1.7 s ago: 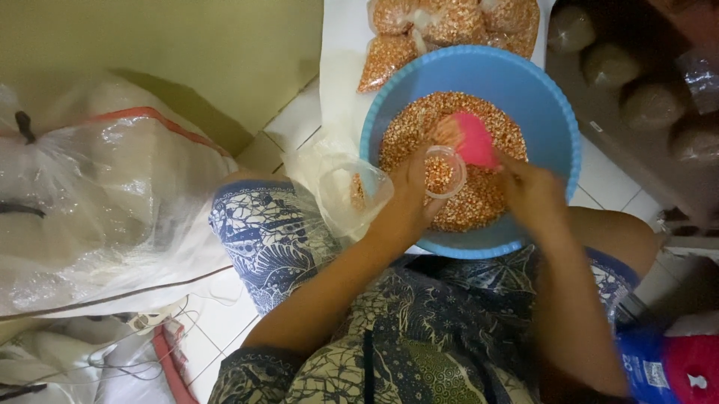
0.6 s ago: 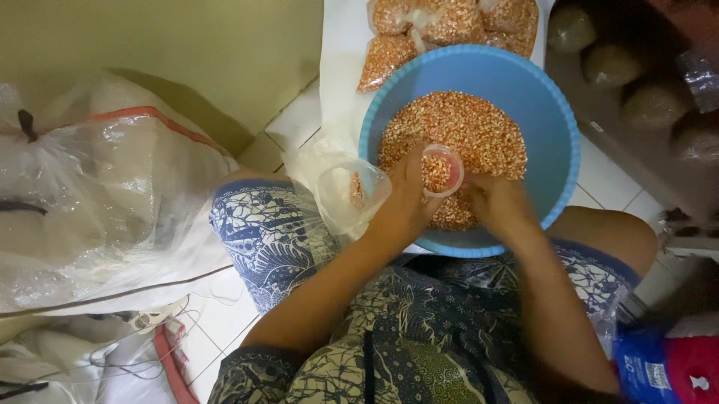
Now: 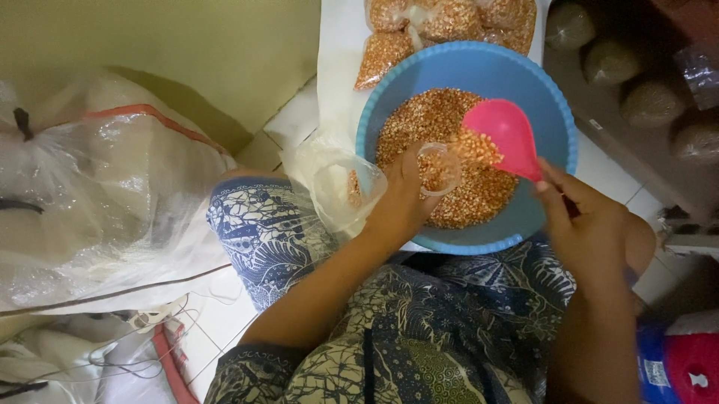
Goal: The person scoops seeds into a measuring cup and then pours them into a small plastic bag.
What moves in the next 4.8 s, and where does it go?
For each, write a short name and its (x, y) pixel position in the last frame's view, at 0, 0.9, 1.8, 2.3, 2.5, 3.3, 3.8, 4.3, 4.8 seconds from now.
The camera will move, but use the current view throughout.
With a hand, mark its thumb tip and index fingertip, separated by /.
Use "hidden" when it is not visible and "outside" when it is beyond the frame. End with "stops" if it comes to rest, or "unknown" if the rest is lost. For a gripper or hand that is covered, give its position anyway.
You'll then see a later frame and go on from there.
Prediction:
pink plastic scoop: (502, 137) (479, 163) (454, 134) (494, 134) (489, 141) (469, 140) (493, 138) (500, 133) (491, 137)
right hand: (538, 189)/(542, 162) (511, 190)/(505, 169) (490, 163)/(477, 145) (533, 178)/(529, 156) (531, 190)/(528, 160) (489, 169)/(484, 161) (530, 189)/(529, 164) (532, 167)/(524, 145) (526, 175)/(523, 153)

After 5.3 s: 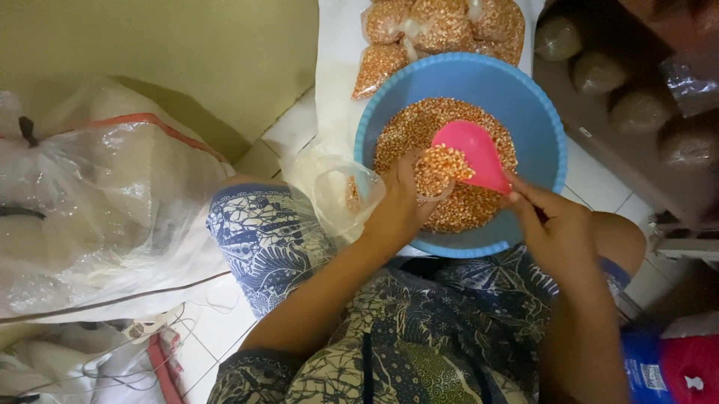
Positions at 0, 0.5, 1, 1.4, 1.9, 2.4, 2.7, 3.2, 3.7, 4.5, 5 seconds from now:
pink plastic scoop: (471, 155) (478, 155) (488, 157) (470, 161) (457, 172) (477, 147) (490, 147) (449, 172) (476, 202) stops
clear plastic measuring cup: (431, 176) (430, 176) (434, 175) (434, 176) (431, 181) (435, 180) (435, 180) (431, 184) (442, 179) (377, 201) (375, 185)
small clear plastic bag: (347, 200) (347, 200) (347, 200) (347, 200) (347, 200) (347, 200) (347, 200) (347, 200) (347, 200) (330, 195) (333, 192)
left hand: (452, 197)/(424, 153) (444, 200)/(424, 154) (445, 204)/(422, 154) (452, 203)/(408, 136) (450, 202)/(409, 131) (445, 206)/(408, 132) (447, 204)/(412, 133) (448, 205)/(411, 135) (458, 209)/(424, 142) (336, 198)/(340, 177) (338, 210)/(348, 162)
right hand: (511, 199)/(510, 169) (524, 200)/(519, 172) (522, 211)/(522, 177) (500, 212)/(500, 180) (490, 218)/(490, 196) (496, 198)/(503, 172) (514, 194)/(517, 168) (490, 211)/(484, 188) (501, 198)/(508, 170) (375, 242)/(386, 165) (370, 219)/(376, 154)

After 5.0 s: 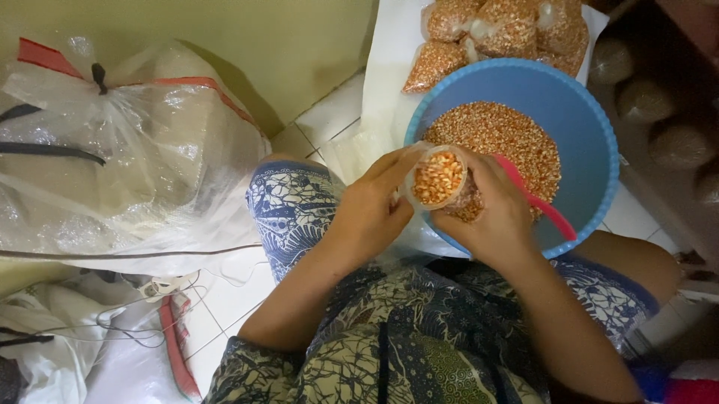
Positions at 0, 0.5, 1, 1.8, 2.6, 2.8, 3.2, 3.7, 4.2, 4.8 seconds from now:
clear plastic measuring cup: (443, 180) (448, 178) (453, 173) stops
small clear plastic bag: (404, 180) (411, 179) (416, 174) stops
left hand: (406, 199)/(424, 152) (412, 196)/(432, 145) stops
right hand: (431, 213)/(451, 148) (437, 208)/(472, 154) (444, 204)/(484, 148) (444, 202)/(480, 151) (443, 203)/(469, 157) (440, 203)/(473, 152) (446, 202)/(472, 151) (445, 200)/(473, 149) stops

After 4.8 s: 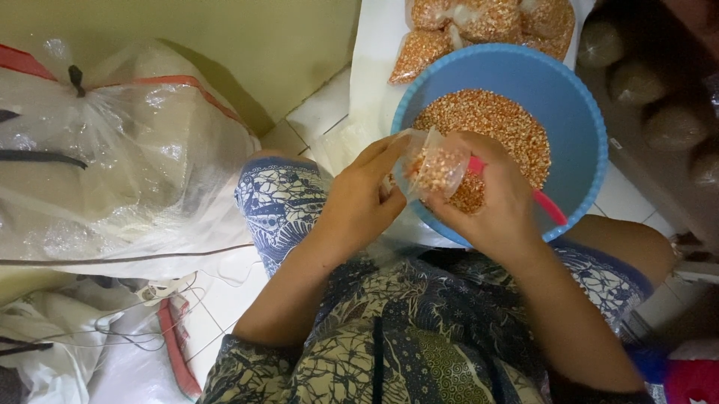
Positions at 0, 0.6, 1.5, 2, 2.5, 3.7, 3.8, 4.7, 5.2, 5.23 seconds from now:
pink plastic scoop: (539, 199) (539, 199) (539, 199) (539, 199) (539, 199) (501, 195) (507, 177) (542, 187) (530, 167) (539, 165)
clear plastic measuring cup: (439, 165) (437, 165) (428, 162) (470, 155) (515, 183) (482, 167) (479, 166) (479, 182) stops
small clear plastic bag: (399, 167) (399, 167) (392, 172) (405, 166) (422, 186) stops
left hand: (401, 190)/(413, 138) (401, 191)/(415, 141) (401, 188)/(412, 138) (392, 172)/(401, 127) (537, 226)/(517, 140) (494, 189)/(472, 132) (493, 194)/(473, 136) (475, 211)/(478, 150) (474, 198)/(463, 151) (473, 199)/(462, 151)
right hand: (428, 192)/(459, 140) (423, 195)/(444, 146) (423, 189)/(441, 140) (454, 191)/(497, 129) (494, 210)/(532, 163) (518, 208)/(515, 214) (533, 198)/(532, 216) (571, 195)/(577, 230) (550, 209)/(544, 210) (554, 203)/(551, 204)

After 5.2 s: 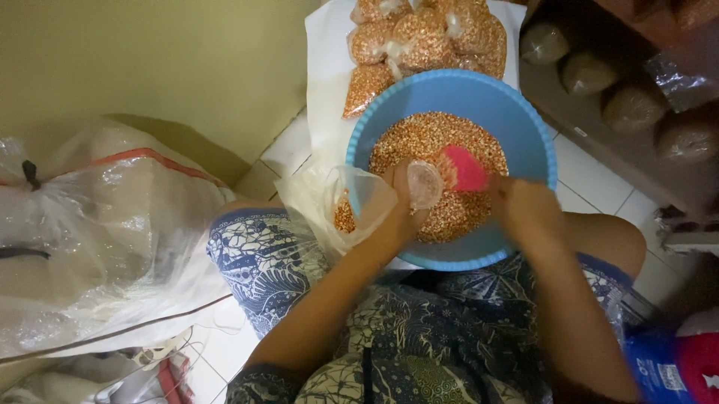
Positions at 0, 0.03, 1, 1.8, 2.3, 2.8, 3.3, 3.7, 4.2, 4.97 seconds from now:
pink plastic scoop: (463, 169) (469, 166) (476, 130) (458, 150) (484, 133) (460, 151) (450, 156) (451, 144) (463, 147) (485, 165)
left hand: (423, 205)/(403, 163) (422, 206)/(403, 163) (428, 202)/(408, 158) (429, 197)/(409, 168) (423, 201)/(400, 160) (425, 203)/(404, 159) (429, 192)/(395, 156) (427, 201)/(403, 160) (421, 206)/(403, 159) (425, 195)/(402, 160)
right hand: (494, 204)/(492, 206) (496, 197)/(496, 199) (504, 162)/(503, 157) (496, 189)/(495, 169) (509, 170)/(514, 164) (502, 187)/(500, 174) (490, 194)/(491, 174) (476, 179)/(484, 189) (511, 187)/(505, 165) (511, 195)/(514, 199)

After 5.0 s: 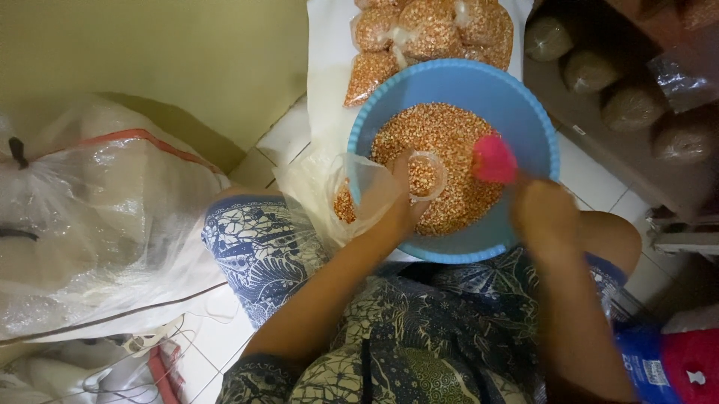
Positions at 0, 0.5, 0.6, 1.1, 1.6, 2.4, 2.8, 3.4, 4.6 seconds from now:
pink plastic scoop: (494, 160) (483, 158) (479, 158) (483, 130) (473, 143) (463, 152) (444, 162) (471, 153) (467, 152)
right hand: (515, 193)/(517, 197) (527, 194)/(521, 173) (522, 197)/(519, 173) (519, 169)/(503, 141) (508, 185)/(497, 163) (504, 194)/(500, 169) (470, 186)/(458, 176) (512, 195)/(510, 170) (506, 190)/(502, 174)

